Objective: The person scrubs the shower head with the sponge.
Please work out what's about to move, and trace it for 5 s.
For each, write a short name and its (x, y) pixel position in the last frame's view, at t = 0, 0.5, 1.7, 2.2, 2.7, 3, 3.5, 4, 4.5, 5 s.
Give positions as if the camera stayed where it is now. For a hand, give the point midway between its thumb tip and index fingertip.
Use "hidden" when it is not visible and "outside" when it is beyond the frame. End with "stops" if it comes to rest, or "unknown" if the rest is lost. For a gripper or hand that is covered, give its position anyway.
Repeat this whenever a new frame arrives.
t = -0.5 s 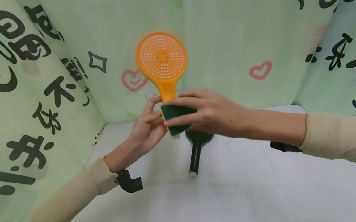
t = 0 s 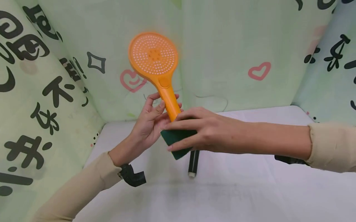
orange shower head: (160, 73) (174, 83) (147, 95) (166, 77) (195, 107) (184, 99) (174, 84) (170, 86) (169, 80) (184, 95)
green and yellow sponge: (178, 141) (186, 101) (185, 112) (194, 128) (208, 107) (219, 91) (198, 114) (199, 126) (201, 130) (208, 109)
left hand: (169, 97) (176, 110) (163, 103) (179, 107) (186, 134) (184, 127) (184, 111) (181, 107) (181, 105) (191, 120)
right hand: (184, 144) (186, 111) (185, 119) (195, 117) unknown

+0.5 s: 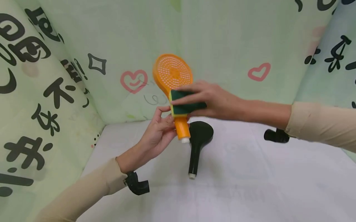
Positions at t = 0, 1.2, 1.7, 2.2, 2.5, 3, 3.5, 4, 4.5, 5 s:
orange shower head: (174, 84) (147, 96) (166, 78) (195, 108) (184, 100) (174, 85) (170, 87) (169, 81) (184, 96) (196, 114)
green and yellow sponge: (186, 102) (185, 113) (194, 129) (208, 107) (219, 92) (198, 115) (199, 127) (201, 131) (208, 110) (207, 65)
left hand: (176, 111) (163, 104) (179, 108) (186, 135) (184, 127) (184, 112) (181, 108) (181, 106) (191, 121) (192, 136)
right hand: (185, 112) (184, 120) (195, 118) unknown

